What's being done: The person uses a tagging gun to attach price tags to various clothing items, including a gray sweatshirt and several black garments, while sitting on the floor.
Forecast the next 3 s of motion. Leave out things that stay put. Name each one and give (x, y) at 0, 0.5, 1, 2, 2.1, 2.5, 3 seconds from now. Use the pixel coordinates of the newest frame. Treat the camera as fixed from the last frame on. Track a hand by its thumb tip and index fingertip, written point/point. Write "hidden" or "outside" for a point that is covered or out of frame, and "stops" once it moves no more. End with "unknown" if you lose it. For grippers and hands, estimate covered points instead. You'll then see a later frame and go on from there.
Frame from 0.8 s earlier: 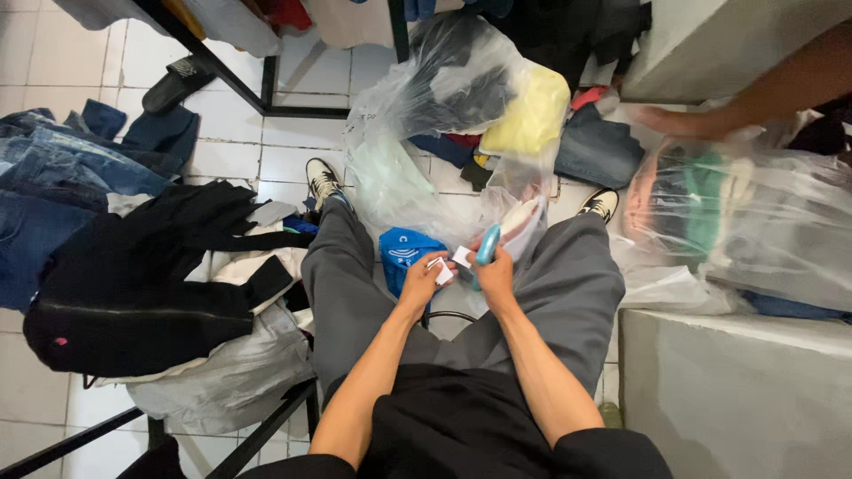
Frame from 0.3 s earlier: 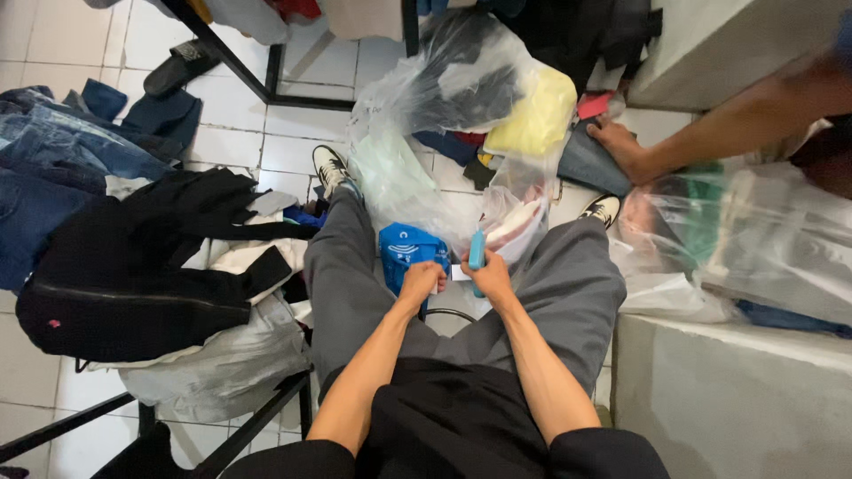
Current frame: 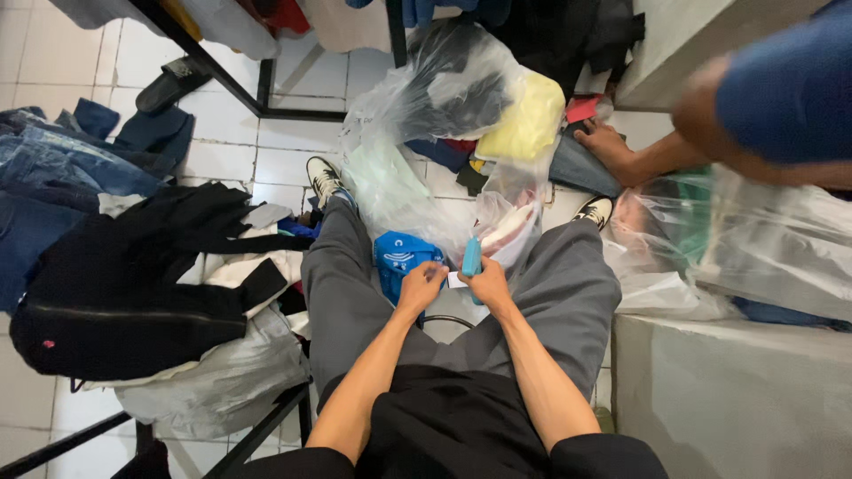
blue tagging gun: (471, 259) (485, 258) (483, 231) (485, 242) (484, 245) (486, 260) (550, 244)
white price tag: (435, 275) (440, 250) (442, 213) (439, 226) (443, 234) hidden hidden
small stack of white tags: (457, 279) (465, 278) (457, 259) (461, 273) (459, 275) (461, 283) (517, 258)
left hand: (447, 267)/(443, 275) (440, 255)/(438, 251) (436, 212)/(435, 208) (433, 230)/(434, 216) (440, 232)/(445, 220) (453, 244)/(462, 234) (445, 237)/(444, 241)
right hand: (452, 274)/(462, 267) (455, 263)/(457, 254) (443, 227)/(458, 220) (449, 243)/(452, 241) (446, 245)/(456, 232) (465, 257)/(467, 243) (534, 240)/(528, 230)

